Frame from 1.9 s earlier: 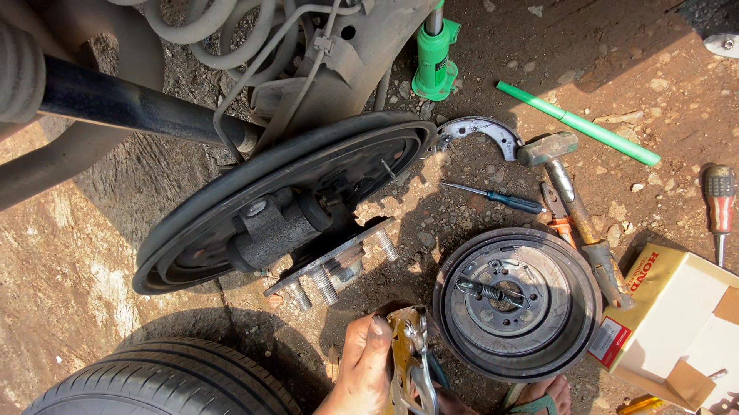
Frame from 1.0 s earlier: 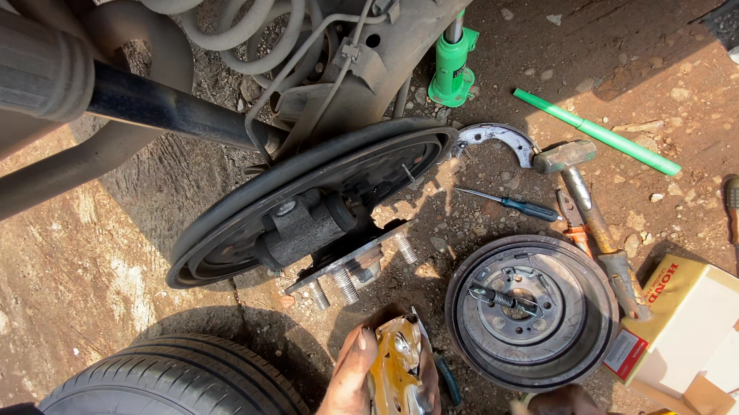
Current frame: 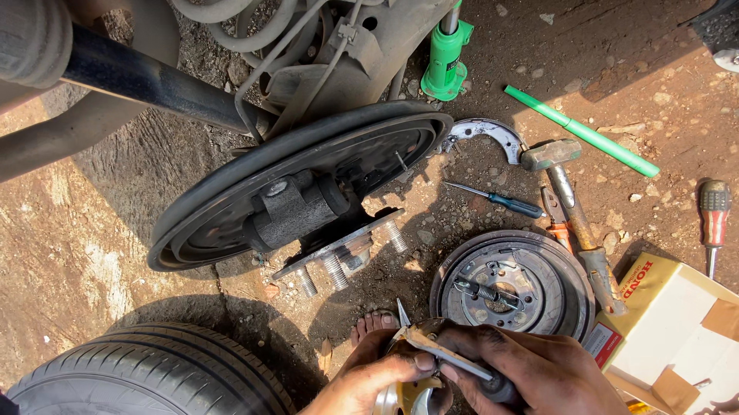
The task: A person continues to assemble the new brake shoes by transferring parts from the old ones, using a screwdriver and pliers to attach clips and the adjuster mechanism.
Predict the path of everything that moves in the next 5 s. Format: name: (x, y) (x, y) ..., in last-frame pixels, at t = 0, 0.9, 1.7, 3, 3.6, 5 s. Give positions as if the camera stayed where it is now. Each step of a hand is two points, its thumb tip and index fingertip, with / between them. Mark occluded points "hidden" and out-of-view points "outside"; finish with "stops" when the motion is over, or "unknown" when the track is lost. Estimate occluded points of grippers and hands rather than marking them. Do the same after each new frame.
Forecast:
curved gold brake shoe with silver lever: (404, 390) (411, 376) (415, 374) (414, 369) (411, 346) (417, 364)
flathead screwdriver with dark red handle: (476, 371) (509, 332) (505, 324) (505, 316) (523, 343) (528, 353)
left hand: (419, 390)/(424, 355) (423, 339)/(438, 327) (428, 328)/(433, 329) (428, 326)/(435, 318) (423, 343)/(419, 345) (431, 382)/(416, 329)
right hand: (452, 368)/(442, 333) (462, 342)/(453, 312) (459, 334)/(449, 307) (456, 329)/(448, 302) (459, 341)/(458, 333) (469, 383)/(472, 342)

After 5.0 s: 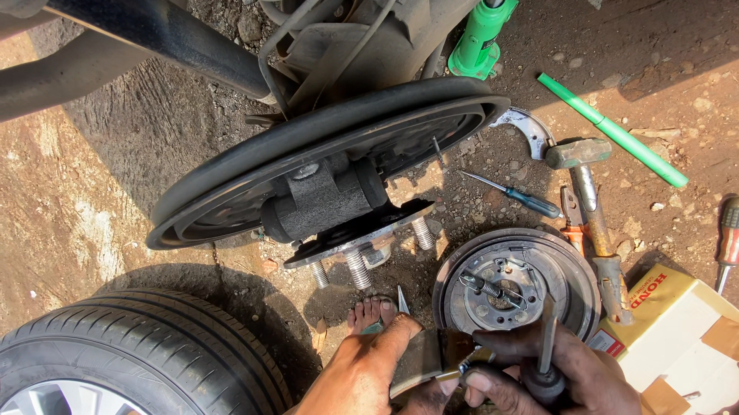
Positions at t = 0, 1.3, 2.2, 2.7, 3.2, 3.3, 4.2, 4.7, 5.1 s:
curved gold brake shoe with silver lever: (427, 363) (442, 347) (371, 310) (365, 313) (365, 307) (363, 308) (371, 301) (374, 301) (366, 299)
flathead screwdriver with dark red handle: (545, 362) (569, 358) (481, 316) (450, 323) (430, 312) (428, 314) (419, 311) (419, 319) (430, 295)
left hand: (446, 386)/(430, 326) (446, 347)/(457, 336) (392, 295)/(381, 264) (379, 284)/(374, 282) (372, 287)/(368, 284) (373, 290)/(369, 284) (373, 290)/(367, 283) stops
right hand: (478, 386)/(484, 344) (505, 372)/(515, 313) (492, 346)/(502, 329) (455, 351)/(463, 317) (437, 331)/(437, 319) (437, 331)/(434, 319) (427, 332)/(429, 323) (426, 349)/(424, 348) (440, 313)/(436, 324)

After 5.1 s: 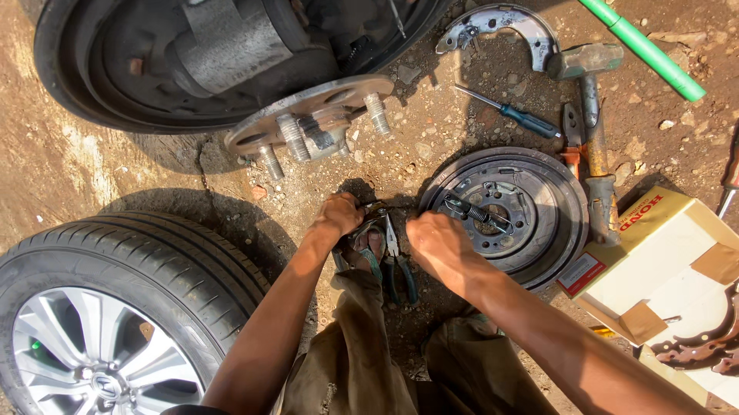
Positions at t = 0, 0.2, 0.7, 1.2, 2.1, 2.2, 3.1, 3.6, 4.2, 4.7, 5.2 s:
curved gold brake shoe with silver lever: (356, 228) (354, 234) (353, 218) (349, 221) (345, 241) (345, 239) (373, 203) (369, 205) (384, 197) (377, 201) (378, 220)
flathead screwdriver with dark red handle: (410, 216) (413, 219) (417, 209) (412, 219) (405, 216) (404, 219) (420, 227) stops
left hand: (363, 217)/(352, 214) (365, 216)/(352, 212) (362, 207)/(354, 207) (366, 207)/(363, 202) (363, 206)/(353, 213) (366, 204)/(356, 213) (359, 242)/(365, 212) (379, 258)/(379, 251) (390, 206)/(395, 214) (362, 193)/(375, 189) (386, 224)/(388, 208)
right hand: (419, 232)/(415, 243) (423, 232)/(422, 246) (416, 230)/(427, 248) (414, 242)/(418, 237) (410, 236)/(408, 226) (407, 240)/(406, 230) (436, 245)/(424, 223) (421, 241)/(422, 229) (423, 249)/(419, 239) stops

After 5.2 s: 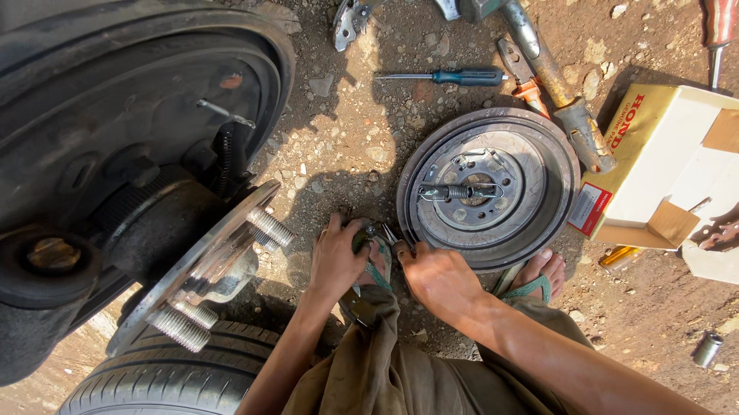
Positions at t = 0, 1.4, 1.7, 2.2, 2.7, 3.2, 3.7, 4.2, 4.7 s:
curved gold brake shoe with silver lever: (358, 248) (367, 265) (367, 265) (358, 227) (352, 246) (336, 266) (344, 281) (349, 265) (355, 256)
flathead screwdriver with dark red handle: (398, 247) (401, 252) (394, 248) (393, 260) (387, 239) (372, 229) (380, 248) (387, 258) (388, 251)
left hand: (367, 249)/(363, 230) (365, 235)/(375, 229) (362, 233)/(376, 225) (391, 272)/(400, 247) (386, 331)/(390, 299) (303, 268)/(346, 287) (315, 259)/(343, 292) (328, 252)/(341, 283) (342, 245)/(348, 284)
right hand: (413, 265)/(406, 257) (421, 272)/(402, 258) (415, 275)/(399, 258) (396, 277)/(402, 257) (384, 254)/(395, 250) (381, 252)/(376, 227) (408, 270)/(393, 243) (408, 279)/(395, 244) (406, 269)/(397, 252)

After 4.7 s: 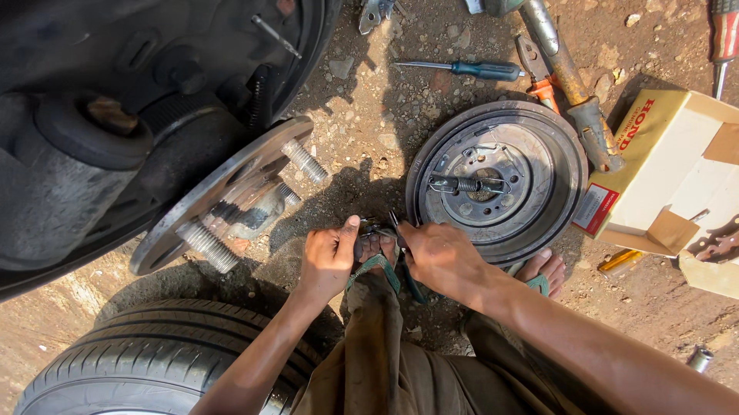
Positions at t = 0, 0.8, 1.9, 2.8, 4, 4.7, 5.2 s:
curved gold brake shoe with silver lever: (365, 231) (380, 202) stops
flathead screwdriver with dark red handle: (395, 234) (394, 228) (367, 216) (348, 233) (358, 244) (367, 254) (369, 261)
small sledgehammer with metal shaft: (560, 65) (560, 65) (605, 113) hidden (512, 293) (460, 337) (461, 338)
left hand: (349, 224)/(353, 265) (375, 233)/(386, 219) (378, 230)/(387, 227) (372, 239)/(367, 240) (385, 244)/(377, 244) (389, 252)/(385, 251) (390, 256)/(387, 252)
right hand: (412, 253)/(404, 236) (407, 254)/(406, 238) (526, 83)/(570, 24) unknown

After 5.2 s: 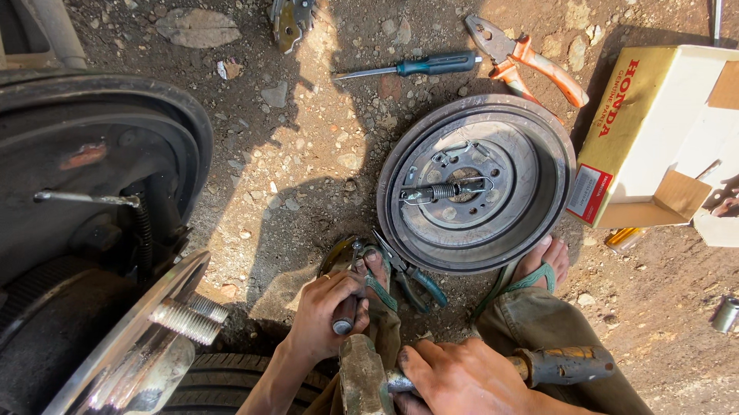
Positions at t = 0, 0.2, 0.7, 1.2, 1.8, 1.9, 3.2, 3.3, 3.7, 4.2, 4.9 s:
left hand: (367, 302)/(364, 298) (369, 305)/(365, 301) (365, 303)/(360, 298) (366, 304)/(361, 303) (376, 311)/(367, 304) (375, 310)/(369, 304) (361, 317)/(357, 312) (361, 317)/(356, 312) (364, 316)/(363, 309) (362, 316)/(357, 309) (365, 318)/(365, 301)
right hand: (399, 390)/(415, 368) (395, 394)/(415, 372) (396, 386)/(413, 362) (397, 382)/(411, 358) (413, 389)/(430, 373) (416, 382)/(430, 372) (421, 399)/(441, 377) (424, 401)/(438, 375) (418, 396)/(434, 374) (399, 401)/(420, 376) (413, 374)/(409, 366)

